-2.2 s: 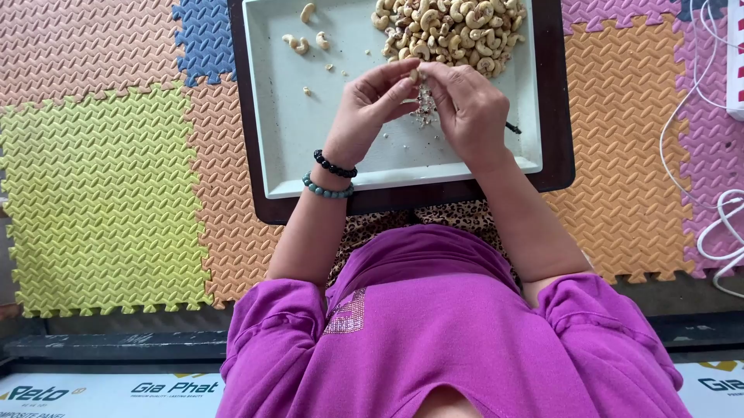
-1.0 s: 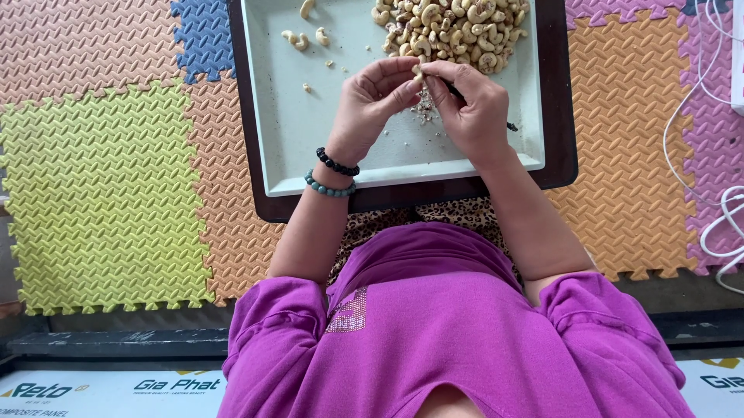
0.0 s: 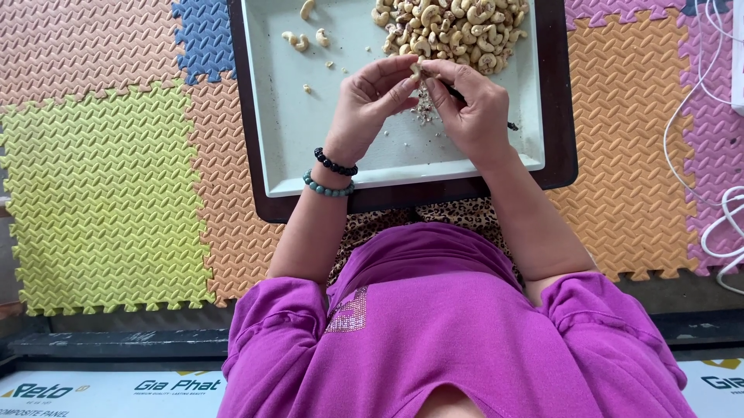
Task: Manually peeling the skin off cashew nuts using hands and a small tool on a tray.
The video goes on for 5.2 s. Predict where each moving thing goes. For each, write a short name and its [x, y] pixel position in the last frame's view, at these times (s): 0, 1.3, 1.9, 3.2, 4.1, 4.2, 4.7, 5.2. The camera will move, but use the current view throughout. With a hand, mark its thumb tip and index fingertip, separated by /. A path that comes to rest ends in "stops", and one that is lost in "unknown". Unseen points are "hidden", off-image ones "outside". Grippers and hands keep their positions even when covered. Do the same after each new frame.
small black-handled peeling knife: [457, 95] [455, 96] [482, 116] [530, 361] [460, 92] [456, 96] [450, 99] [450, 99]
cashew nut: [416, 71] [415, 73] [412, 75] [408, 79] [399, 62] [400, 63] [407, 71] [409, 70]
left hand: [410, 87]/[413, 59] [408, 83]/[414, 60] [416, 91]/[411, 64] [401, 79]/[409, 73] [394, 75]/[396, 47] [397, 76]/[399, 48] [404, 85]/[405, 58] [403, 81]/[407, 61]
right hand: [428, 84]/[426, 63] [422, 86]/[424, 65] [470, 78]/[486, 16] [560, 394]/[515, 260] [429, 80]/[423, 66] [426, 86]/[422, 64] [420, 88]/[417, 68] [417, 87]/[415, 67]

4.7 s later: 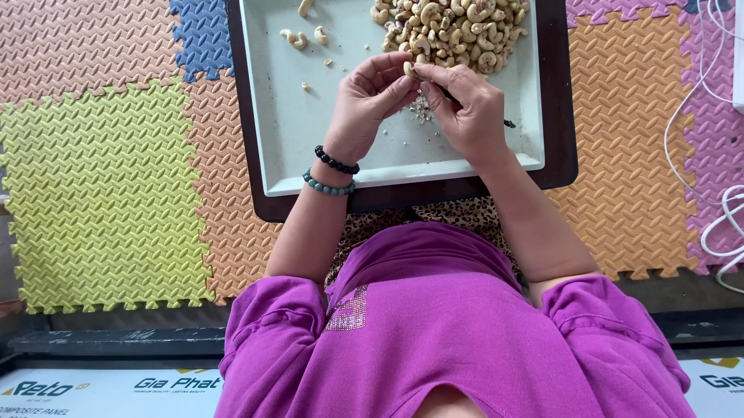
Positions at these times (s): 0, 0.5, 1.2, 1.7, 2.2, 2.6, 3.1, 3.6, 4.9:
cashew nut: [409, 70] [411, 68] [412, 69] [418, 75] [418, 76] [416, 75] [419, 80] [421, 83] [412, 75]
left hand: [406, 83]/[407, 56] [405, 80]/[410, 59] [407, 83]/[413, 58] [413, 86]/[418, 63] [413, 89]/[419, 65] [412, 90]/[416, 64] [415, 94]/[419, 68] [416, 97]/[420, 72] [409, 90]/[404, 69]

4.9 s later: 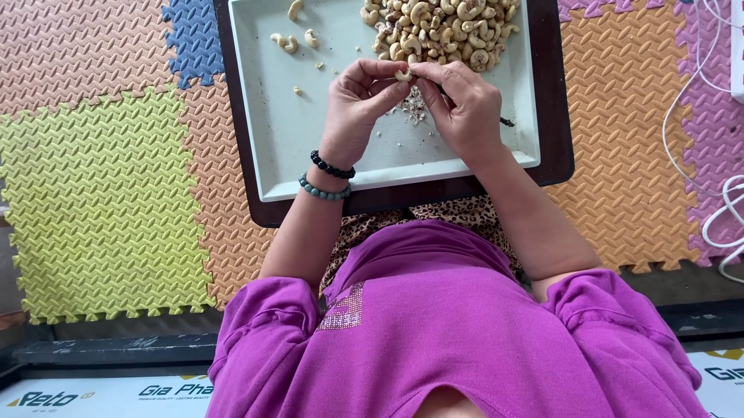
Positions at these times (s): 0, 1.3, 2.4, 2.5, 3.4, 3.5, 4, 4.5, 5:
small black-handled peeling knife: [445, 94] [446, 97] [461, 92] [460, 91] [455, 99] [455, 98] [453, 101] stops
cashew nut: [403, 75] [405, 76] hidden hidden [295, 66] stops
left hand: [401, 90]/[396, 69] [398, 79]/[401, 65] [316, 45]/[317, 35] [351, 45]/[354, 40] [404, 79]/[414, 60] [409, 86]/[416, 60] [395, 73]/[407, 67] [403, 79]/[412, 72] [408, 84]/[410, 70]
right hand: [416, 84]/[412, 65] [419, 86]/[413, 67] [436, 71]/[430, 57] [435, 72]/[430, 56] [425, 86]/[424, 63] [426, 85]/[425, 60] [423, 89]/[419, 67] [420, 95]/[412, 78] [421, 88]/[418, 76]

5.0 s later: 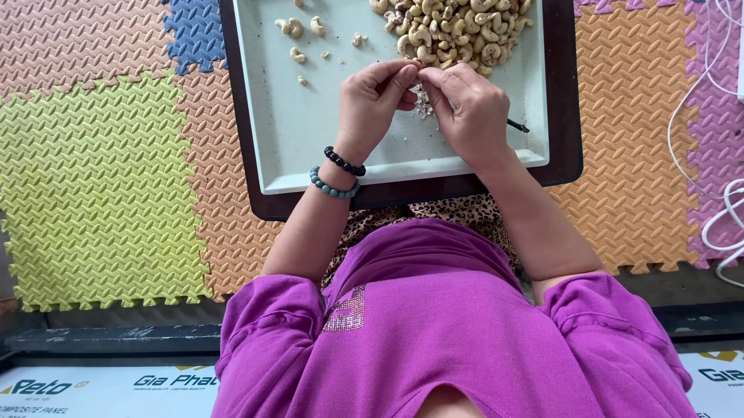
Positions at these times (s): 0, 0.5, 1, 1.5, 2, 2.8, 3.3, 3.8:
small black-handled peeling knife: [460, 101] [459, 98] [457, 97] [458, 97] [458, 97] [459, 95] [475, 96] [459, 96]
left hand: [413, 77]/[415, 63] [410, 76]/[424, 65] [405, 69]/[415, 52] [420, 92]/[418, 50] [421, 94]/[421, 53] [420, 91]/[421, 55] [418, 90]/[423, 66] [407, 72]/[414, 59]

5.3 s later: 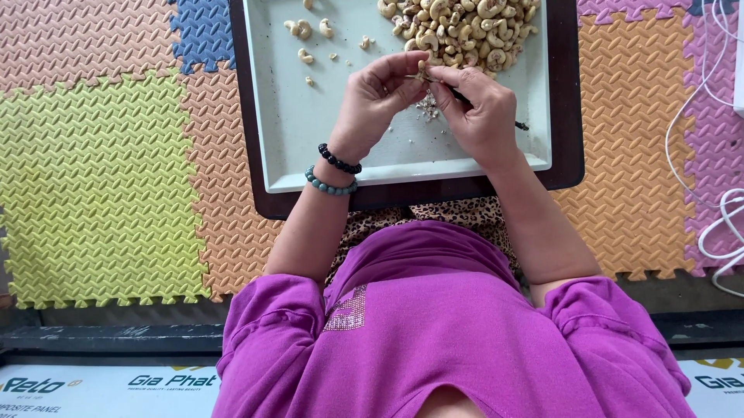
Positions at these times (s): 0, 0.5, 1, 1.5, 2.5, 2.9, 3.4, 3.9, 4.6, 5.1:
left hand: [420, 89]/[422, 55] [421, 91]/[426, 61] [418, 88]/[424, 57] [416, 87]/[422, 58] [413, 86]/[425, 70] [412, 84]/[426, 66] [417, 91]/[429, 72] [411, 78]/[418, 64] stops

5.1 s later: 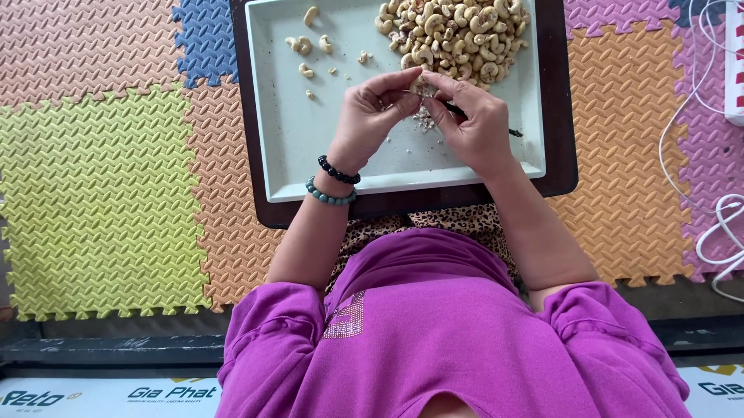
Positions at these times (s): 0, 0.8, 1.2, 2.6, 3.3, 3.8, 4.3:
left hand: [417, 105]/[417, 71] [417, 104]/[421, 83] [418, 101]/[421, 75] [408, 87]/[415, 68] [415, 99]/[419, 74] stops
right hand: [426, 104]/[427, 73] [430, 93]/[427, 78] [427, 95]/[427, 76] [425, 103]/[419, 87] [425, 99]/[429, 75] [429, 100]/[427, 82] [429, 89]/[427, 74]

